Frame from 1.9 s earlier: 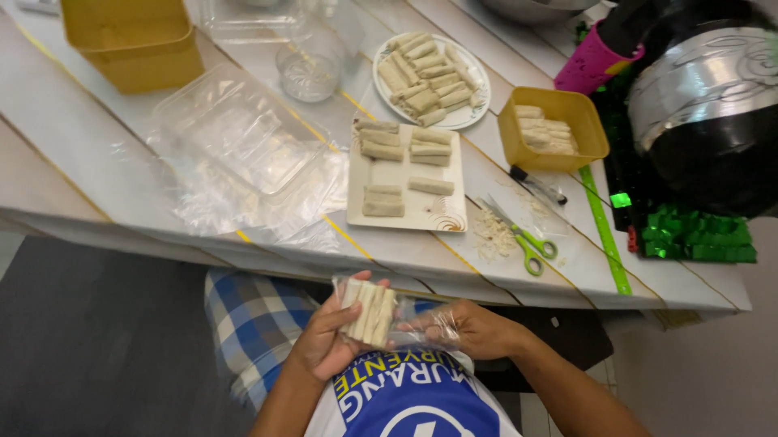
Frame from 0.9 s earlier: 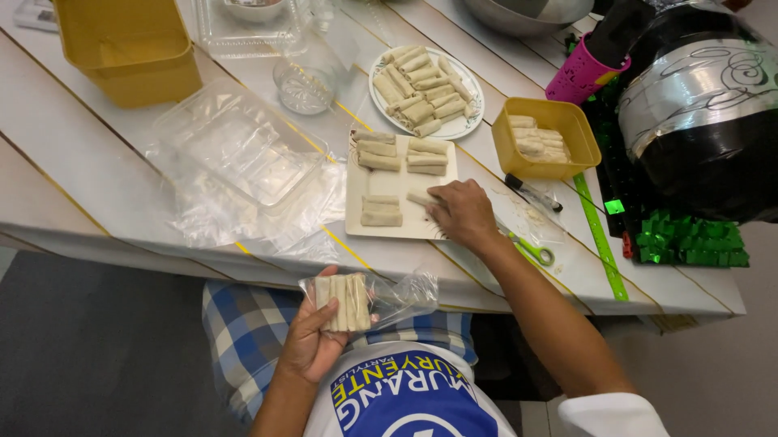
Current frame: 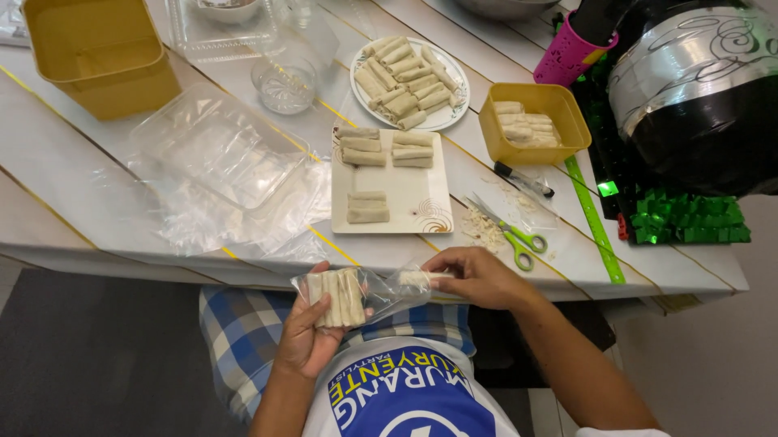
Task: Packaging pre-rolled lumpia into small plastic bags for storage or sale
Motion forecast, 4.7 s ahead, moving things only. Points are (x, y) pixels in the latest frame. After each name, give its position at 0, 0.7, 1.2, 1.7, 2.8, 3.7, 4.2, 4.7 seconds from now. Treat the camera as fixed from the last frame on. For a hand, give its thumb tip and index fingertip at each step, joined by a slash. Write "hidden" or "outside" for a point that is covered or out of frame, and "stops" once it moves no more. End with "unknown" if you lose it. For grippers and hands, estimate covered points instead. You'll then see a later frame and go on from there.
clear plastic bag of lumpia: (348, 297) (348, 288) (344, 288) (340, 292) (337, 296) (332, 296) (343, 298) (339, 301)
single lumpia roll: (423, 279) (392, 270) (382, 266) (390, 262) (389, 268) (370, 265) (377, 266) (371, 285)
left hand: (330, 299)/(326, 267) (333, 290)/(325, 260) (329, 293)/(321, 262) (298, 290)/(315, 267) (279, 296)/(310, 271) (283, 295)/(310, 273) (305, 293)/(324, 279) (290, 298)/(315, 275)
right hand: (431, 286)/(421, 276) (405, 263)/(408, 265) (399, 267)/(400, 266) (411, 261)/(419, 261) (409, 258)/(411, 257) (397, 260)/(400, 259) (402, 251)/(405, 251) (404, 282)/(409, 277)

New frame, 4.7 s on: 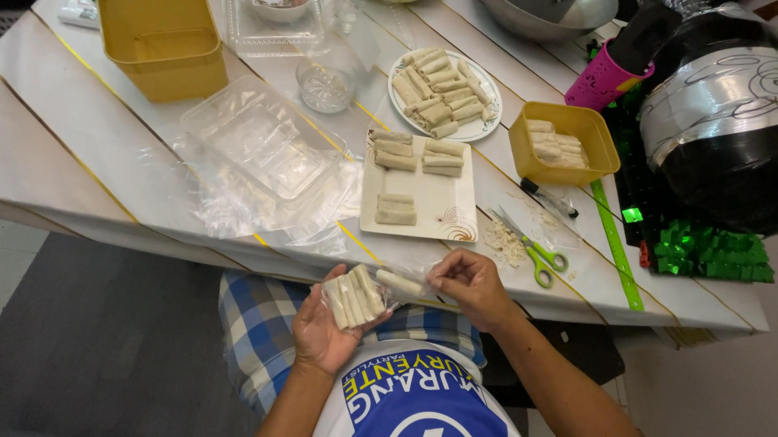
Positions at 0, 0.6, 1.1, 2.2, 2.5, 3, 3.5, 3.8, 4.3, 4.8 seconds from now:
clear plastic bag of lumpia: (366, 295) (361, 295) (373, 290) (371, 293) (370, 291) (373, 291) (401, 292) (409, 292) (408, 290) (410, 304)
single lumpia roll: (399, 283) (389, 289) (395, 272) (394, 276) (381, 274) (392, 270) (408, 261) (414, 268) (411, 274) (414, 286)
left hand: (319, 288)/(342, 269) (312, 289)/(339, 269) (332, 287)/(352, 271) (318, 293)/(350, 264) (319, 293)/(352, 264) (320, 293)/(357, 267) (388, 291)/(402, 273) (399, 279)/(404, 263) (388, 267)/(394, 262) (398, 305)/(400, 274)
right hand: (431, 284)/(437, 279) (409, 305)/(403, 293) (414, 255)/(408, 254) (405, 300)/(410, 282) (402, 284)/(405, 282) (418, 266)/(416, 264) (424, 241)/(422, 234) (429, 248)/(420, 241) (442, 293)/(451, 268) (451, 274)/(441, 282)

